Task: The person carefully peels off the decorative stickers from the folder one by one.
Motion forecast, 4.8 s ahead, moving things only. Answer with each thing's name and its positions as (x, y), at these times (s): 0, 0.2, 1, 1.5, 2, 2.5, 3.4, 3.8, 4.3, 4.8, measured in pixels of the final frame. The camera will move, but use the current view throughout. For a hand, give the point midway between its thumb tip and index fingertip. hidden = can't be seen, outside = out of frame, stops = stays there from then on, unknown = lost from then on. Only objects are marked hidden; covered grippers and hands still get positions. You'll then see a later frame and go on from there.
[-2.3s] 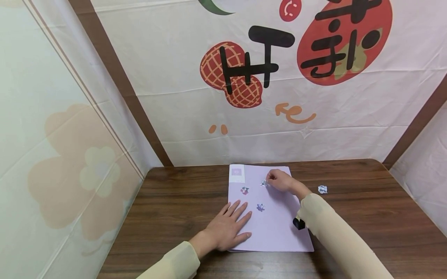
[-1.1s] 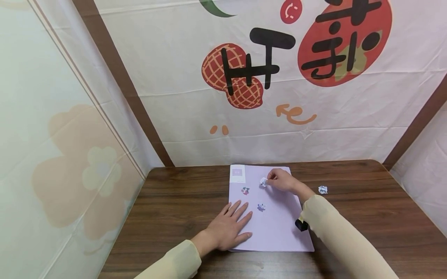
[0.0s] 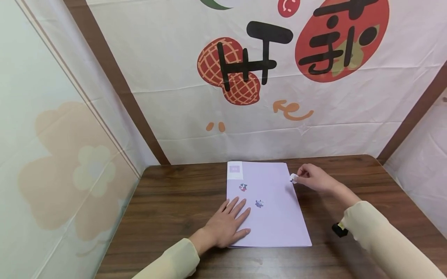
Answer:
pale blue cartoon sticker: (293, 178) (301, 181) (321, 200) (325, 201) stops
right hand: (287, 178) (295, 181) (314, 198) (318, 200) (318, 197) (299, 186) (254, 180) (241, 182) (235, 185) (236, 187)

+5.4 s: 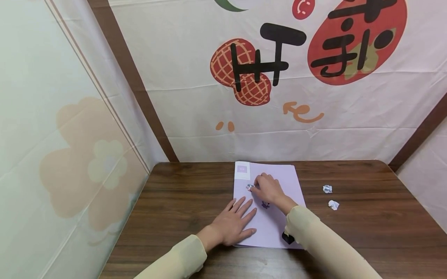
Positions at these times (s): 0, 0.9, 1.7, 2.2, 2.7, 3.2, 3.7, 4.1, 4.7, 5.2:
red and white cartoon sticker: (250, 188) (250, 190) (251, 186) (251, 189) (251, 189) (251, 188) (250, 188) (251, 188) (251, 187) (268, 185)
right hand: (244, 187) (245, 189) (247, 184) (247, 186) (246, 186) (246, 185) (246, 185) (246, 184) (246, 184) (262, 184)

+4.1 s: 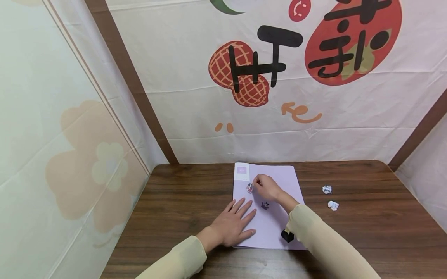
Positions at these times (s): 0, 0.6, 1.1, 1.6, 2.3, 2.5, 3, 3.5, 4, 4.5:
red and white cartoon sticker: (250, 188) (250, 187) (267, 185) (302, 191) (331, 208) (336, 214) (337, 217) stops
right hand: (245, 184) (245, 183) (261, 183) (295, 188) (322, 204) (327, 210) (329, 215) (323, 203) (290, 187) (261, 188)

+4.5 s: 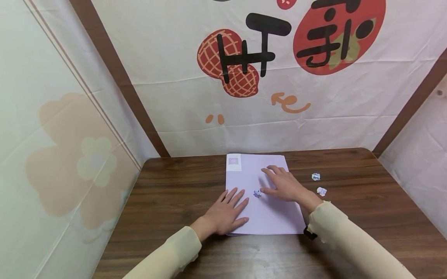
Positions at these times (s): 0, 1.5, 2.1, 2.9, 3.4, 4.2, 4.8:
right hand: (252, 179) (249, 191) stops

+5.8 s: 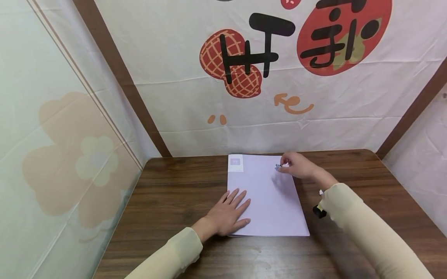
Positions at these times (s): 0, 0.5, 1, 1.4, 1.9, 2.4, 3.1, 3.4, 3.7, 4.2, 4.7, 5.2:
purple cartoon sticker: (279, 167) (294, 161) (301, 164) (304, 166) stops
right hand: (271, 168) (287, 161) (294, 163) (298, 166) (298, 164) (288, 158) (251, 185) (247, 198) (247, 202) (246, 203) (246, 205) (246, 195)

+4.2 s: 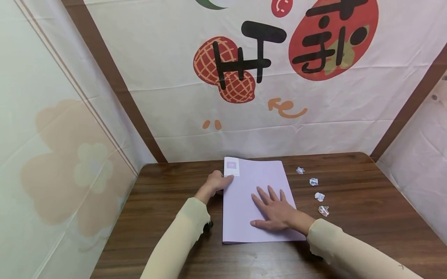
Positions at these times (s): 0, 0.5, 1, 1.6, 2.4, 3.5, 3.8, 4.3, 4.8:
lavender folder: (261, 201) (261, 201) (262, 200) (266, 200) (269, 184) (263, 168) (259, 168) (253, 172) (254, 182)
left hand: (219, 179) (220, 180) (221, 173) (230, 165) (242, 151) (221, 173) (212, 169) (208, 167) (212, 177)
right hand: (242, 207) (242, 209) (241, 199) (232, 189) (256, 167) (267, 159) (267, 158) (266, 169) (269, 181)

